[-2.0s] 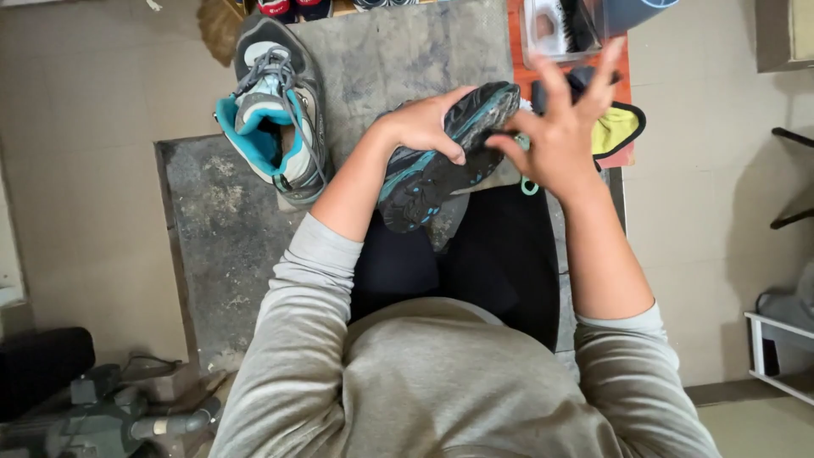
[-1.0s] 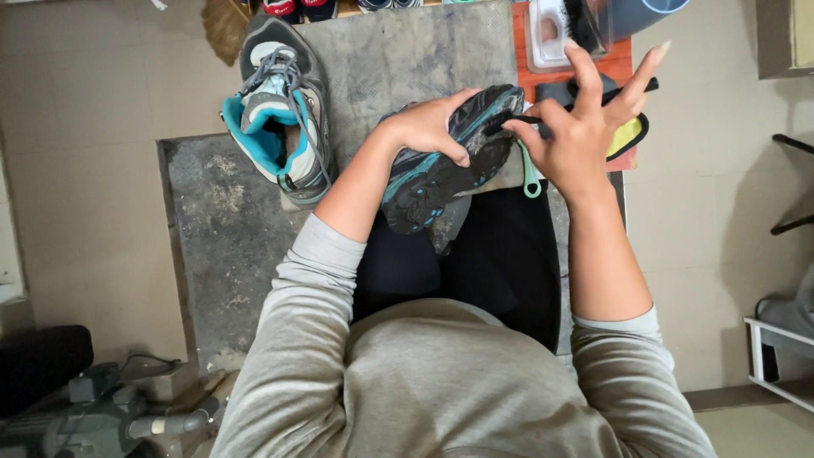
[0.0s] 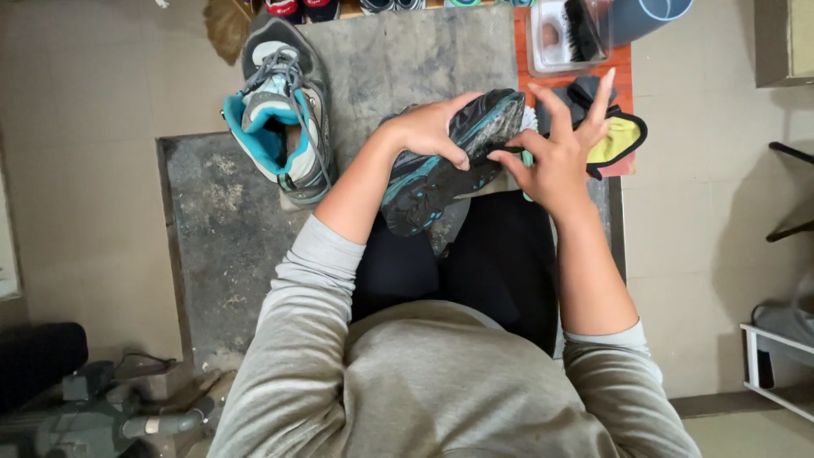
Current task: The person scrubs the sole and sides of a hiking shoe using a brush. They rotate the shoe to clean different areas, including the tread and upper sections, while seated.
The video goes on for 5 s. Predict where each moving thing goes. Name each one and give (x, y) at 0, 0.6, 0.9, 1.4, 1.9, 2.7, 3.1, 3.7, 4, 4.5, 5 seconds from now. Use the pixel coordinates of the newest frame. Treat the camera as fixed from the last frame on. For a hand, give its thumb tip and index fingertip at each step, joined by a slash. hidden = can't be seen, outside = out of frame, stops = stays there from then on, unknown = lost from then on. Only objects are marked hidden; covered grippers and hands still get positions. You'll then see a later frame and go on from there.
slim black long-handled brush: (544, 137) (552, 139) (556, 134) (545, 144) (542, 146) (566, 129) (537, 150) (533, 148) (535, 143) (568, 127) (546, 149)
right hand: (490, 148)/(515, 147) (498, 148)/(524, 147) (502, 139)/(529, 140) (497, 150)/(521, 152) (494, 149)/(518, 154) (530, 120)/(541, 134) (490, 151)/(516, 156) (478, 156)/(516, 153) (477, 149)/(516, 148) (518, 115)/(550, 131) (491, 144)/(528, 151)

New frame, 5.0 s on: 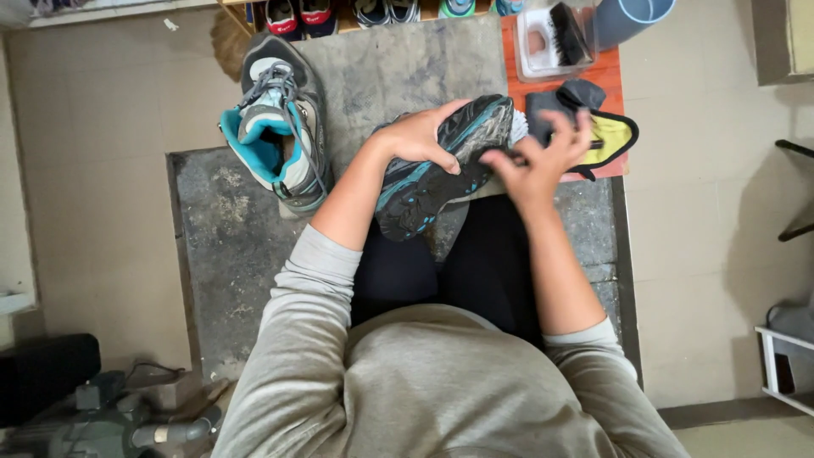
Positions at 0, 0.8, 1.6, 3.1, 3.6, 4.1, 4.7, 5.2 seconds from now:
grey and teal hiking shoe with black sole: (444, 168) (443, 168) (472, 138) (448, 129) stops
slim black long-handled brush: (537, 151) (540, 154) (590, 150) (555, 126) (564, 129) (593, 100) (573, 69) (565, 74)
left hand: (462, 176)/(472, 99) (462, 175)/(471, 99) (465, 172)/(445, 80) (428, 118)/(420, 83) (445, 121)/(428, 86) (436, 121)/(430, 90) stops
right hand: (482, 148)/(519, 154) (490, 147)/(523, 158) (551, 139)/(567, 153) (477, 122)/(526, 129) (486, 114)/(533, 133) (599, 79)/(587, 95) (570, 76)/(576, 36) (563, 75)/(558, 45)

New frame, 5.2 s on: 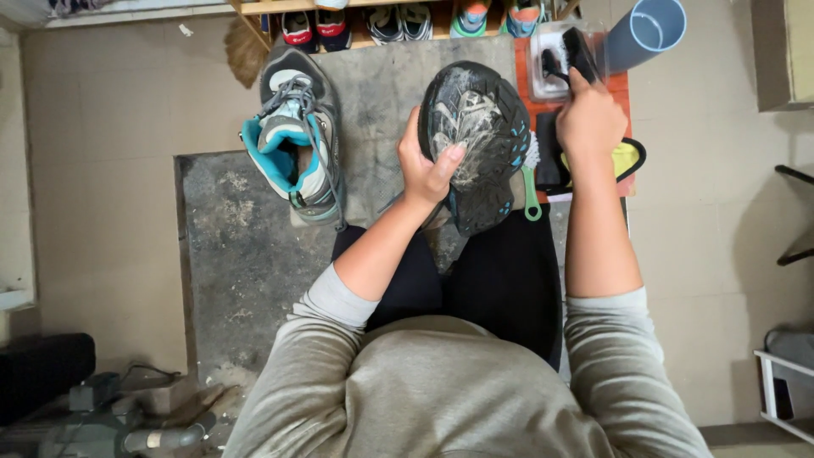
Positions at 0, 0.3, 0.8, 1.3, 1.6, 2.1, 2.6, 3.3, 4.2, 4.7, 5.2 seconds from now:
grey and teal hiking shoe with black sole: (474, 146) (472, 147) (471, 148) (483, 149) (489, 160) (476, 146) (463, 140) (492, 109) (470, 108) stops
slim black long-handled brush: (579, 97) (594, 102) (578, 103) (586, 135) (611, 120) (617, 146) (577, 156) (671, 45) (623, 14) (612, 28) (646, 25)
left hand: (457, 142)/(448, 106) (452, 143)/(446, 111) (457, 144)/(446, 118) (475, 158)/(457, 101) (492, 173)/(466, 109) (505, 181)/(474, 120) (526, 179)/(497, 97) (548, 135)/(557, 76) (541, 139)/(548, 76) (535, 133)/(542, 74) (527, 126)/(535, 65)
right hand: (576, 98)/(572, 69) (605, 96)/(605, 74) (587, 104)/(579, 95) (537, 123)/(554, 123) (548, 119)/(587, 131) (562, 153)/(617, 161) (539, 175)/(570, 157) (579, 78)/(636, 67) (543, 61)/(581, 78) (547, 38)/(589, 61) (574, 33)/(619, 55)

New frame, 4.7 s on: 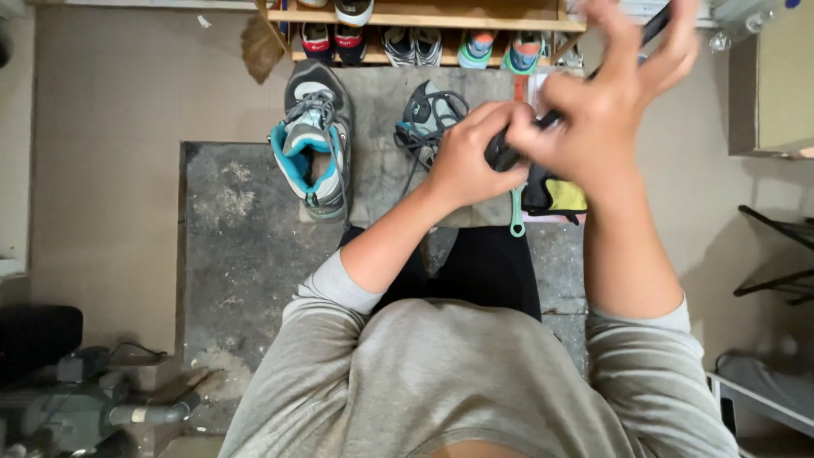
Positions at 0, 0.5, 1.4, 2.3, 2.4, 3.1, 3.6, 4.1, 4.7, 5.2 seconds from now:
grey and teal hiking shoe with black sole: (460, 136) (465, 134) (448, 148) (446, 155) (445, 155) (445, 154) (448, 149) (447, 145) (450, 144) (452, 139)
slim black long-handled brush: (582, 92) (609, 91) (534, 116) (524, 121) (525, 129) (522, 129) (526, 126) (530, 118) (528, 124) (524, 145)
left hand: (521, 163)/(529, 116) (514, 156)/(524, 109) (482, 165)/(461, 125) (463, 170)/(455, 130) (464, 170)/(455, 128) (460, 168)/(451, 125) (463, 163)/(455, 121) (464, 154)/(455, 113) (469, 149)/(454, 108) (454, 123)/(453, 94)
right hand: (533, 92)/(564, 114) (555, 90)/(588, 111) (506, 99)/(531, 123) (511, 101)/(528, 127) (490, 118)/(513, 139) (481, 112)/(513, 137) (492, 112)/(512, 136) (507, 101)/(524, 126) (494, 108)/(514, 131) (498, 131)/(491, 128)

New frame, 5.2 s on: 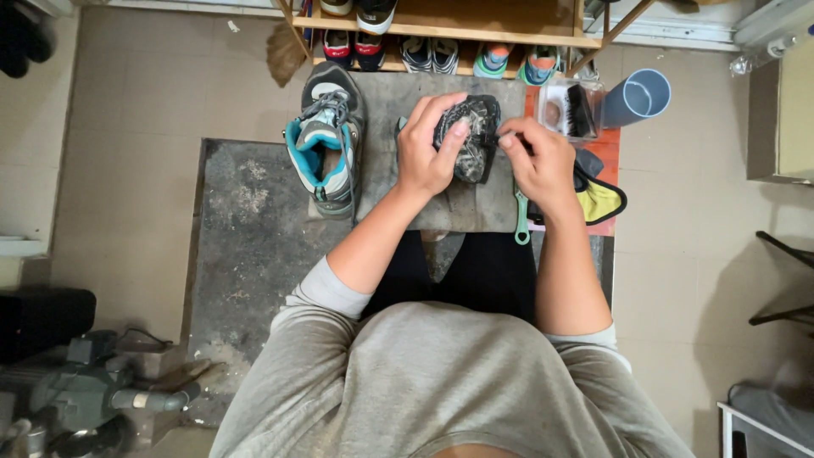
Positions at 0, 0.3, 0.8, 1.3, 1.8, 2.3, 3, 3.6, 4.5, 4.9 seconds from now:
grey and teal hiking shoe with black sole: (460, 139) (461, 138) (459, 140) (460, 144) (461, 149) (455, 160) (444, 191) (442, 204) (446, 161) (454, 142)
slim black long-handled brush: (532, 150) (530, 150) (529, 145) (518, 170) (515, 189) (510, 199) (497, 237) (494, 239) (513, 196) (523, 173)
left hand: (463, 122)/(465, 96) (473, 125)/(469, 95) (474, 132)/(466, 100) (472, 137)/(465, 105) (475, 141)/(467, 108) (472, 167)/(463, 132) (452, 197)/(444, 168) (446, 207)/(441, 185) (458, 156)/(452, 137) (467, 124)/(461, 106)
right hand: (506, 135)/(500, 132) (497, 142)/(497, 134) (497, 136)/(500, 129) (497, 160)/(493, 151) (496, 172)/(490, 159) (505, 198)/(498, 174) (486, 228)/(485, 221) (479, 232)/(481, 226) (496, 186)/(497, 184) (506, 160)/(509, 156)

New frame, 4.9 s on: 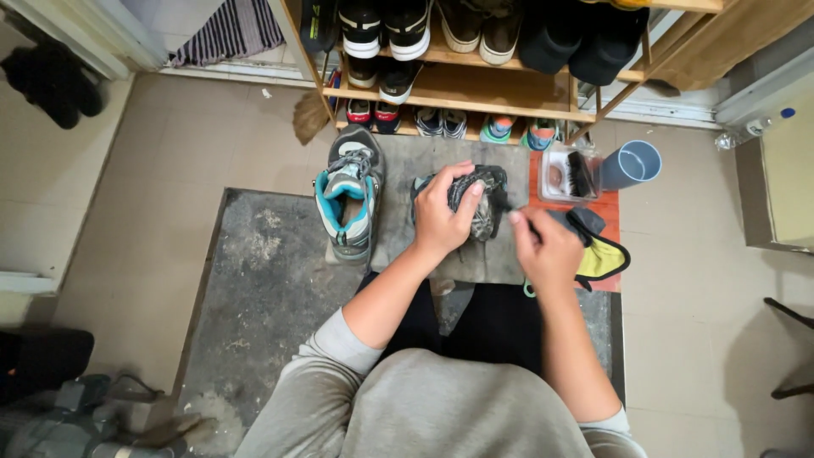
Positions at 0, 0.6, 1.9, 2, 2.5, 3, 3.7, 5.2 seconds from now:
slim black long-handled brush: (530, 229) (542, 210) (549, 175) (533, 182) (547, 180) (542, 194) (544, 190) (540, 196)
left hand: (480, 184)/(474, 169) (463, 187)/(471, 171) (467, 201)/(478, 171) (470, 204)/(481, 172) (464, 202)/(477, 172) (471, 202)/(479, 173) (472, 201)/(477, 174) (454, 191)/(463, 170)
right hand: (514, 217)/(517, 214) (511, 200)/(524, 204) (516, 166)/(539, 184) (495, 178)/(522, 193) (511, 172)/(537, 190) (504, 184)/(530, 208) (509, 184)/(541, 203) (504, 191)/(531, 202)

